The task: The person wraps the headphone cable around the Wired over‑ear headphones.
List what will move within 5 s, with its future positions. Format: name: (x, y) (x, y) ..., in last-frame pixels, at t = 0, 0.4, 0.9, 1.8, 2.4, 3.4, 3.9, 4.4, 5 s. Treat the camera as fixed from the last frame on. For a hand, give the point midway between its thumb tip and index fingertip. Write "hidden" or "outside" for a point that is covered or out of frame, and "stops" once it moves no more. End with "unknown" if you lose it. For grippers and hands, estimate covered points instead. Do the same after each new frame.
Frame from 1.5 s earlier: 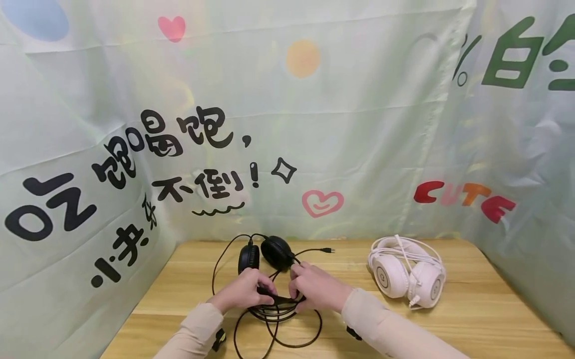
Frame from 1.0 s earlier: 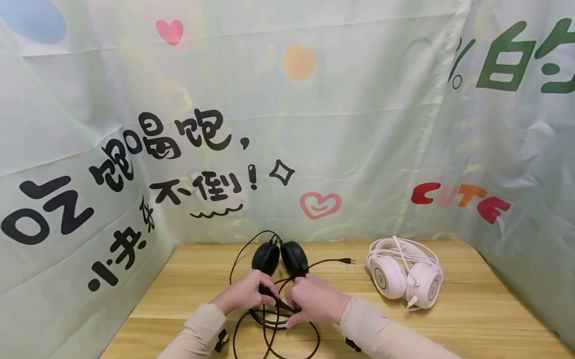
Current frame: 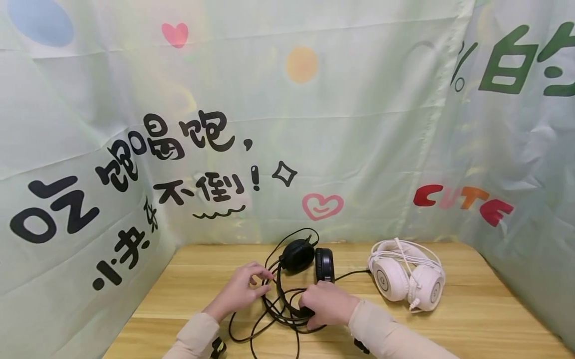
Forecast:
black over-ear headphones: (302, 279) (301, 271) (300, 269) (297, 270) (294, 273) (284, 274) (277, 274) (270, 274) (267, 269)
black headphone cable: (269, 325) (269, 325) (269, 325) (269, 325) (269, 325) (269, 325) (297, 322) (292, 323) (291, 311)
left hand: (277, 287) (264, 273) (273, 265) (273, 273) (266, 270) (258, 261) (245, 259) (235, 257) (230, 255)
right hand: (311, 325) (296, 306) (288, 300) (273, 306) (269, 307) (274, 309) (328, 286) (330, 266) (332, 272)

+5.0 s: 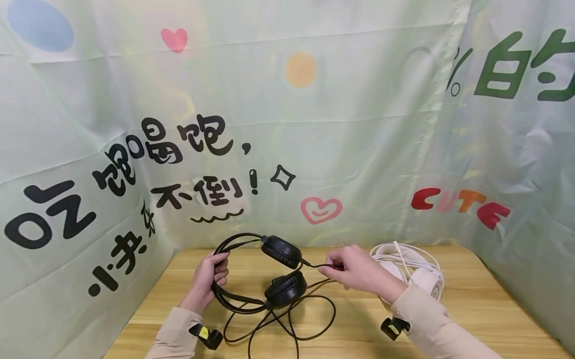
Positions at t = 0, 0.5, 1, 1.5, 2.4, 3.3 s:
black over-ear headphones: (265, 273) (267, 265) (273, 260) (277, 259) (285, 253) (280, 258)
black headphone cable: (290, 317) (289, 317) (287, 318) (286, 322) (283, 328) (285, 327)
left hand: (228, 259) (231, 254) (238, 252) (243, 249) (245, 248) (237, 247)
right hand: (331, 276) (312, 270) (299, 272) (279, 285) (269, 301) (300, 317)

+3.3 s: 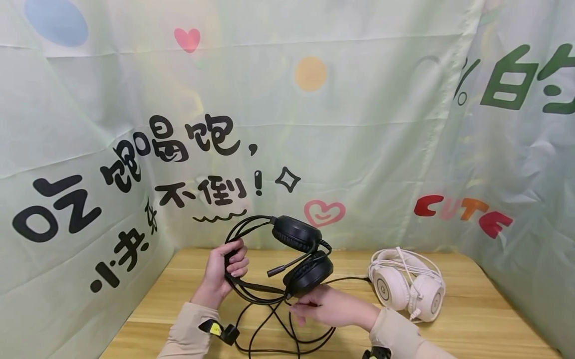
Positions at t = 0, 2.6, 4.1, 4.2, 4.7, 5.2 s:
black over-ear headphones: (284, 259) (292, 271) (290, 291) (287, 294) (284, 296) (280, 285)
black headphone cable: (287, 329) (306, 331) (335, 278) (334, 269) (362, 269) (354, 262)
left hand: (241, 247) (257, 249) (260, 260) (258, 262) (254, 265) (259, 258)
right hand: (302, 319) (322, 258) (325, 248) (327, 247) (335, 233) (332, 218)

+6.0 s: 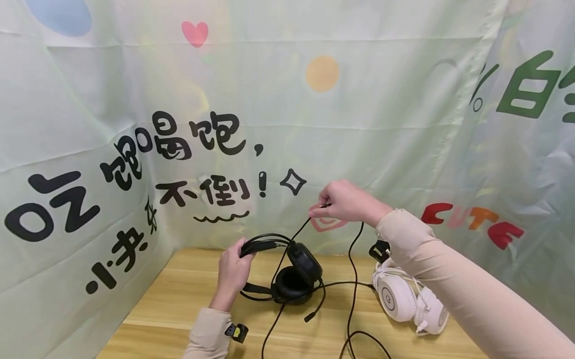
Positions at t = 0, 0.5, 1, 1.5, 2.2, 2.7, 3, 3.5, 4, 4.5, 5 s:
black over-ear headphones: (283, 270) (279, 265) (276, 265) (276, 263) (271, 259) (263, 255) (258, 250) (256, 246) (253, 242) (256, 241) (261, 241)
black headphone cable: (353, 266) (348, 267) (348, 269) (343, 279) (342, 282) (338, 289) (357, 310) (354, 321) (285, 288) (290, 294) (295, 293)
left hand: (257, 255) (250, 254) (247, 254) (243, 254) (236, 253) (230, 250) (226, 249) (219, 246) stops
right hand: (325, 216) (318, 218) (315, 225) (309, 234) (294, 244) (284, 261) (280, 270) (288, 286) (294, 300) (300, 309) (304, 308)

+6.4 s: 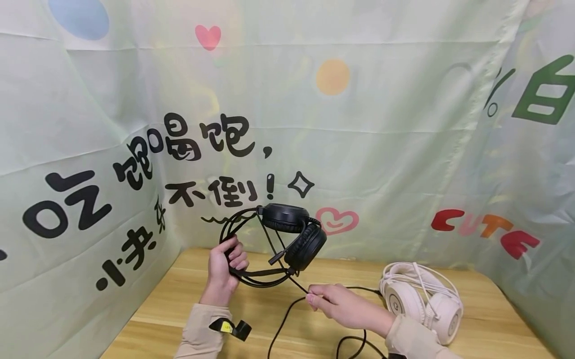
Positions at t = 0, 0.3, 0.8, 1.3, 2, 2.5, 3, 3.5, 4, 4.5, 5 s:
black over-ear headphones: (277, 244) (278, 245) (276, 245) (278, 250) (275, 254) (274, 256) (279, 264) (290, 284) (299, 297) (301, 305) (298, 305)
black headphone cable: (305, 292) (309, 291) (314, 291) (321, 294) (329, 294) (331, 291) (361, 298) (368, 296) (377, 298) (371, 292) (373, 287)
left hand: (237, 244) (238, 244) (236, 245) (236, 244) (234, 243) (235, 242) (238, 246) (248, 254) (263, 262) (272, 270) (276, 269)
right hand: (316, 308) (318, 307) (325, 305) (335, 307) (347, 303) (346, 297) (341, 291) (343, 278) (342, 268) (340, 263) (344, 258)

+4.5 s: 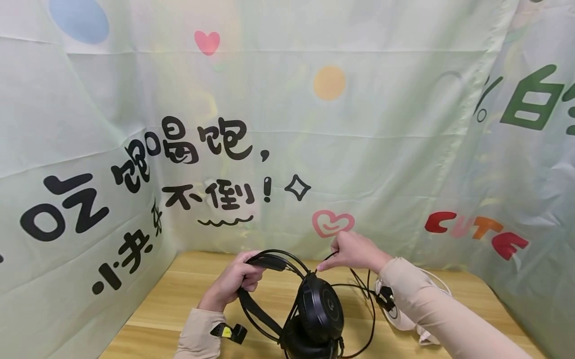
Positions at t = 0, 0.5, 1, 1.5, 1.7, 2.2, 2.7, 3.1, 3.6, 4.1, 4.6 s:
black over-ear headphones: (298, 306) (295, 307) (291, 305) (289, 301) (288, 299) (285, 292) (279, 286) (274, 281) (272, 274) (272, 266) (270, 258)
black headphone cable: (367, 293) (369, 289) (368, 284) (368, 284) (367, 283) (366, 275) (368, 270) (372, 279) (372, 293) (341, 287) (318, 311)
left hand: (269, 272) (273, 271) (274, 267) (272, 267) (270, 266) (263, 263) (256, 260) (249, 259) (245, 254) (243, 250) (239, 247)
right hand: (336, 264) (340, 259) (342, 252) (339, 244) (336, 245) (332, 237) (334, 236) (331, 236) (327, 251) (315, 270) (301, 288)

